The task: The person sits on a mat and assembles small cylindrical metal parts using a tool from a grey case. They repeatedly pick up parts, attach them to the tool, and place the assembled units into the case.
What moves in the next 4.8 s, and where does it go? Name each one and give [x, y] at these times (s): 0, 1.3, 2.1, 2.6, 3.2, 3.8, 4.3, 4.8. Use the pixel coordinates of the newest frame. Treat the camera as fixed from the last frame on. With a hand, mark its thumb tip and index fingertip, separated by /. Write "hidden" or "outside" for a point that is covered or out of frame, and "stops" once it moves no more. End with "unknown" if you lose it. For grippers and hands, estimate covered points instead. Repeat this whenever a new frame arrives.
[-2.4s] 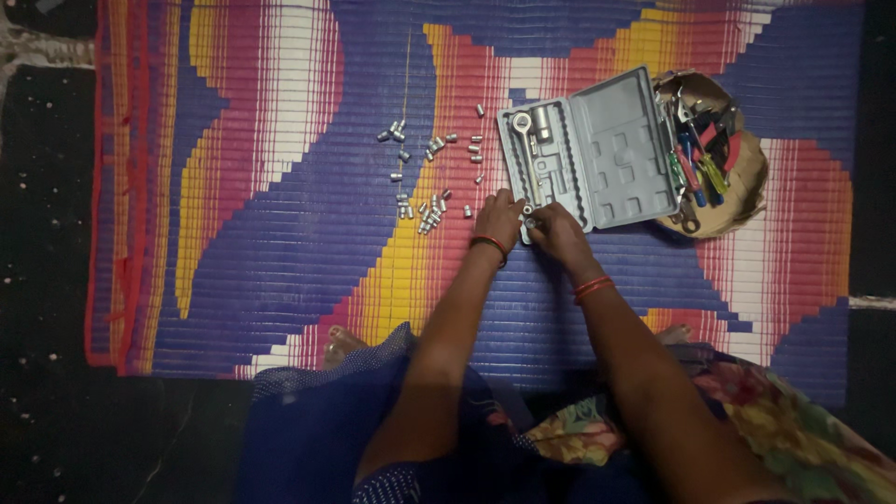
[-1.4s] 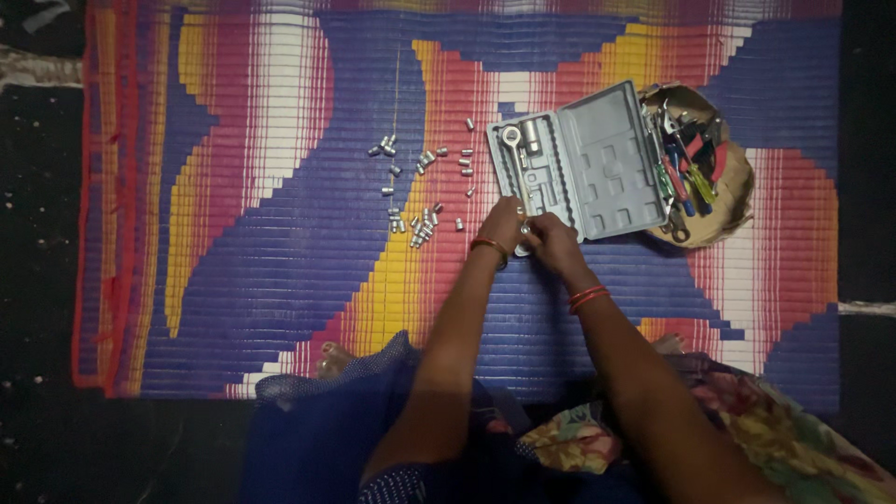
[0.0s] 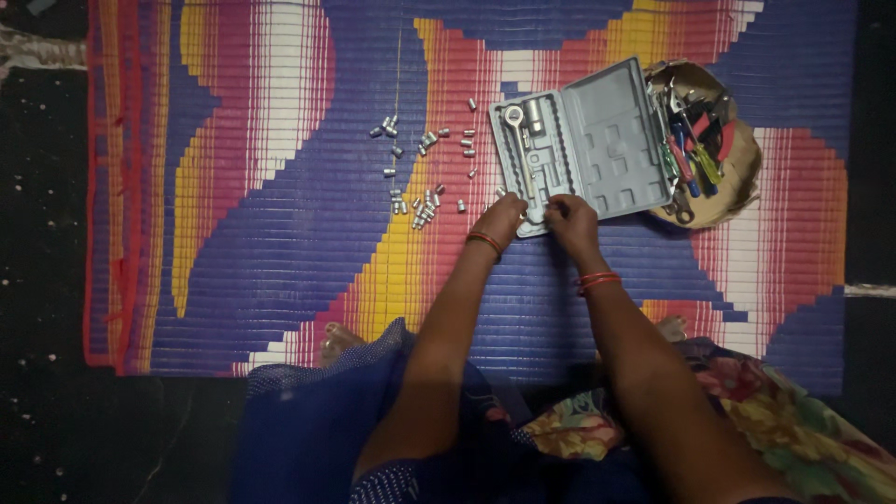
left hand: [522, 218]/[525, 209] [527, 216]/[529, 213] [522, 222]/[523, 199] [522, 218]/[523, 201] [524, 214]/[524, 203] [504, 193]/[505, 191] [443, 155]/[451, 138] [469, 163]/[469, 158]
right hand: [548, 211]/[552, 202] [529, 217]/[531, 214] [527, 214]/[532, 216] [529, 217]/[532, 216] [528, 214]/[535, 216] [538, 204]/[541, 211] [555, 195]/[558, 203] [553, 192]/[557, 198]

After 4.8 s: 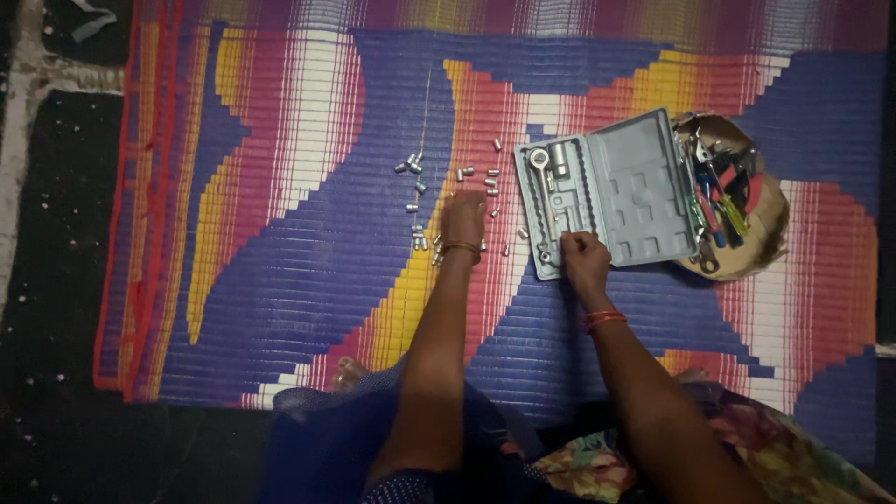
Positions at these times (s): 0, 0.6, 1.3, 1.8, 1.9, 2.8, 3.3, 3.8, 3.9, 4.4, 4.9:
small chrome socket: hidden [521, 222] [537, 228] [544, 233] [541, 236] [534, 242] stops
small chrome socket: [420, 186] [420, 186] [420, 186] [420, 186] [420, 186] [420, 186] [420, 186] [417, 182] [417, 186] [485, 209] [519, 221]
left hand: [482, 203]/[483, 198] [516, 216]/[522, 210] [534, 220]/[536, 222] [514, 225]/[517, 221] [517, 229]/[519, 224] [519, 234]/[527, 227] [464, 215]/[470, 207] [430, 203]/[432, 183] [436, 212]/[432, 192] [482, 213]/[484, 193] [525, 228]/[526, 214]
right hand: [565, 234]/[569, 240] [567, 234]/[563, 236] [542, 232]/[541, 224] [551, 229]/[553, 220] [546, 233]/[549, 224] [543, 237]/[537, 234] [554, 230]/[552, 224] [558, 232]/[554, 227] [558, 230]/[554, 226] [545, 225]/[545, 220] [526, 225]/[527, 219]

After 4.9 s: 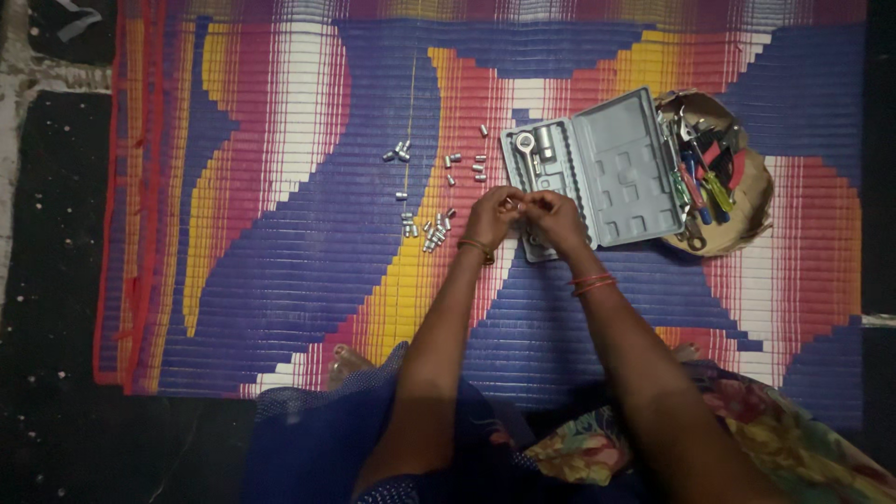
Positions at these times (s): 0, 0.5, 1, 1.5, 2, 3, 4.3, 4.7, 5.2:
small chrome socket: [515, 204] [520, 213] [525, 203] [540, 195] [535, 206] hidden [538, 218] stops
small chrome socket: [388, 155] [388, 155] [388, 155] [388, 155] [388, 155] [388, 155] [414, 154] [448, 155] [461, 165]
small chrome socket: [402, 147] [402, 147] [402, 147] [402, 147] [402, 147] [402, 147] [426, 145] [464, 145] [468, 147]
small chrome socket: [403, 157] [403, 157] [403, 157] [403, 157] [403, 157] [403, 157] [422, 155] [456, 155] hidden
left hand: [522, 212]/[522, 198] [521, 217]/[520, 209] [523, 204]/[525, 199] [526, 195]/[529, 187] [518, 205]/[519, 199] [494, 196]/[499, 190] [432, 178]/[435, 141] [460, 184]/[472, 156] [461, 184]/[473, 153]
right hand: [523, 209]/[523, 203] [526, 211]/[526, 212] [534, 204]/[533, 202] [545, 196]/[550, 190] [537, 206]/[541, 201] [548, 207]/[542, 203] [552, 196]/[551, 191] [551, 202]/[550, 198] [554, 203]/[551, 198]

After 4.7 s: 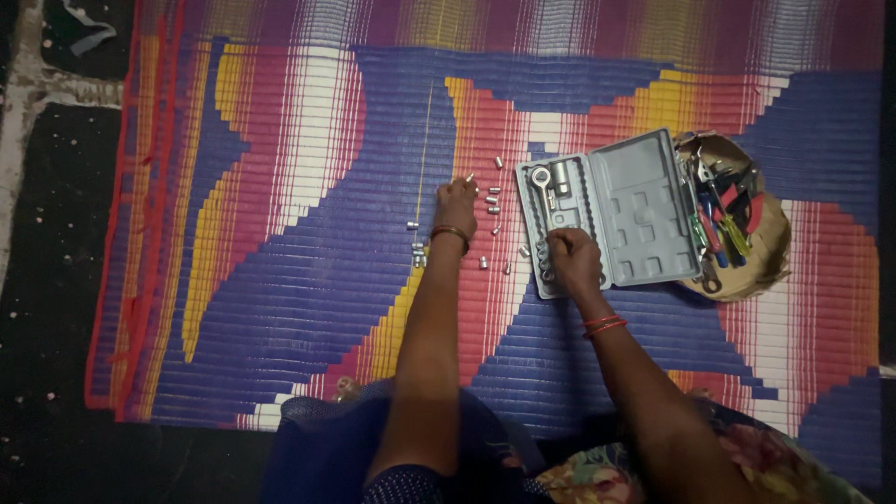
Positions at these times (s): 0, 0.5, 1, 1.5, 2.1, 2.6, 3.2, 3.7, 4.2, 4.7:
small chrome socket: [452, 189] [465, 200] [479, 211] [494, 223] [509, 225] [521, 246] [539, 240] [519, 256] [536, 249] [564, 249]
small chrome socket: [469, 179] [473, 182] [483, 201] hidden hidden hidden hidden hidden hidden hidden
left hand: [463, 217]/[475, 189] [464, 216]/[477, 186] [480, 213]/[482, 208] [489, 226]/[497, 218] [506, 230]/[507, 219] [518, 252]/[519, 240] [533, 244]/[541, 231] [513, 255]/[518, 248] [530, 249]/[533, 247] [510, 248]/[519, 239]
right hand: [554, 239]/[554, 235] [558, 241]/[555, 235] [550, 240]/[548, 235] [533, 232]/[531, 224] [513, 228]/[510, 221] [524, 245]/[524, 241] [545, 254]/[543, 236] [522, 253]/[521, 249] [543, 252]/[540, 247] [566, 250]/[569, 243]

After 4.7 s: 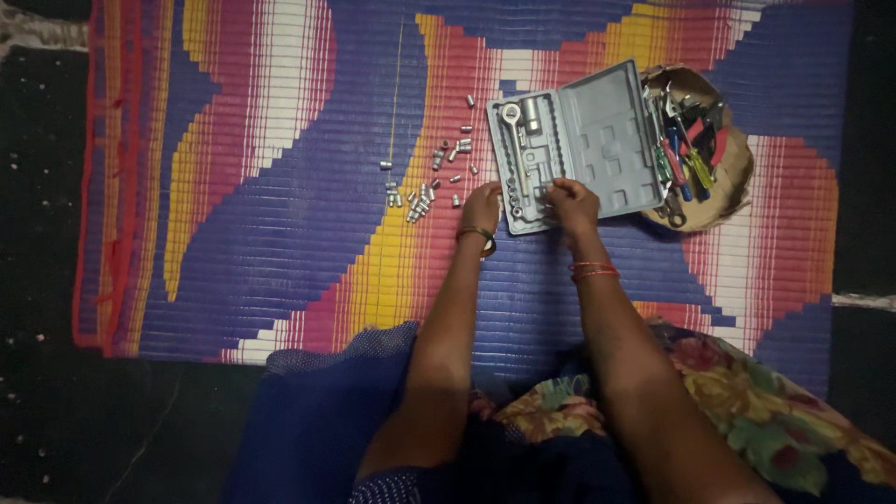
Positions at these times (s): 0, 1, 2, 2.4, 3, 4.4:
small chrome socket: [547, 188] [520, 171] [511, 182] [511, 182] [511, 182] hidden
small chrome socket: [385, 165] [385, 165] [385, 165] [383, 160] [431, 178] [490, 179]
left hand: [494, 189]/[503, 179] [492, 200]/[495, 182] [428, 197]/[432, 183] [406, 194]/[384, 159] [427, 185]/[435, 181] [486, 172]/[496, 179]
right hand: [549, 188]/[552, 181] [517, 173]/[520, 164] [529, 189]/[531, 184] [529, 194]/[529, 189] [528, 196]/[529, 192] [494, 188]/[494, 174]

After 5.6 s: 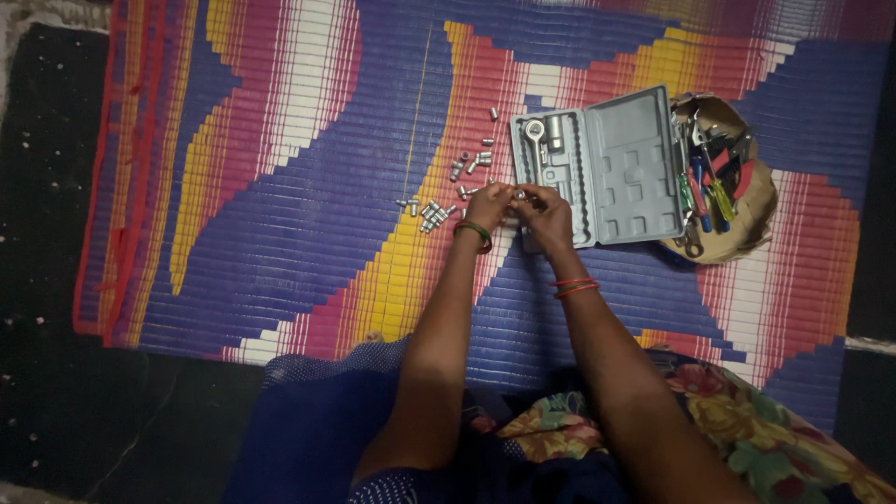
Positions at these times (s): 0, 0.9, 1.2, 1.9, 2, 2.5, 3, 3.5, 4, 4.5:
small chrome socket: [519, 195] [513, 193] [510, 200] [513, 194] [516, 194] [544, 184] [539, 187] [532, 196] stops
left hand: [511, 188]/[516, 195] [510, 190]/[514, 184] [507, 186]/[514, 193] [500, 180]/[507, 204] [504, 181]/[511, 197] [484, 179]/[487, 180] [474, 179]/[473, 179] [456, 181]/[454, 172] [455, 187]/[457, 166] [459, 193]/[457, 172]
right hand: [514, 204]/[519, 187] [518, 199]/[520, 192] [516, 203]/[515, 196] [509, 204]/[514, 187] [513, 200]/[518, 186] [542, 190]/[548, 178] [537, 197]/[540, 185] [546, 195]/[547, 190] [543, 211]/[530, 186] [554, 205]/[551, 180]

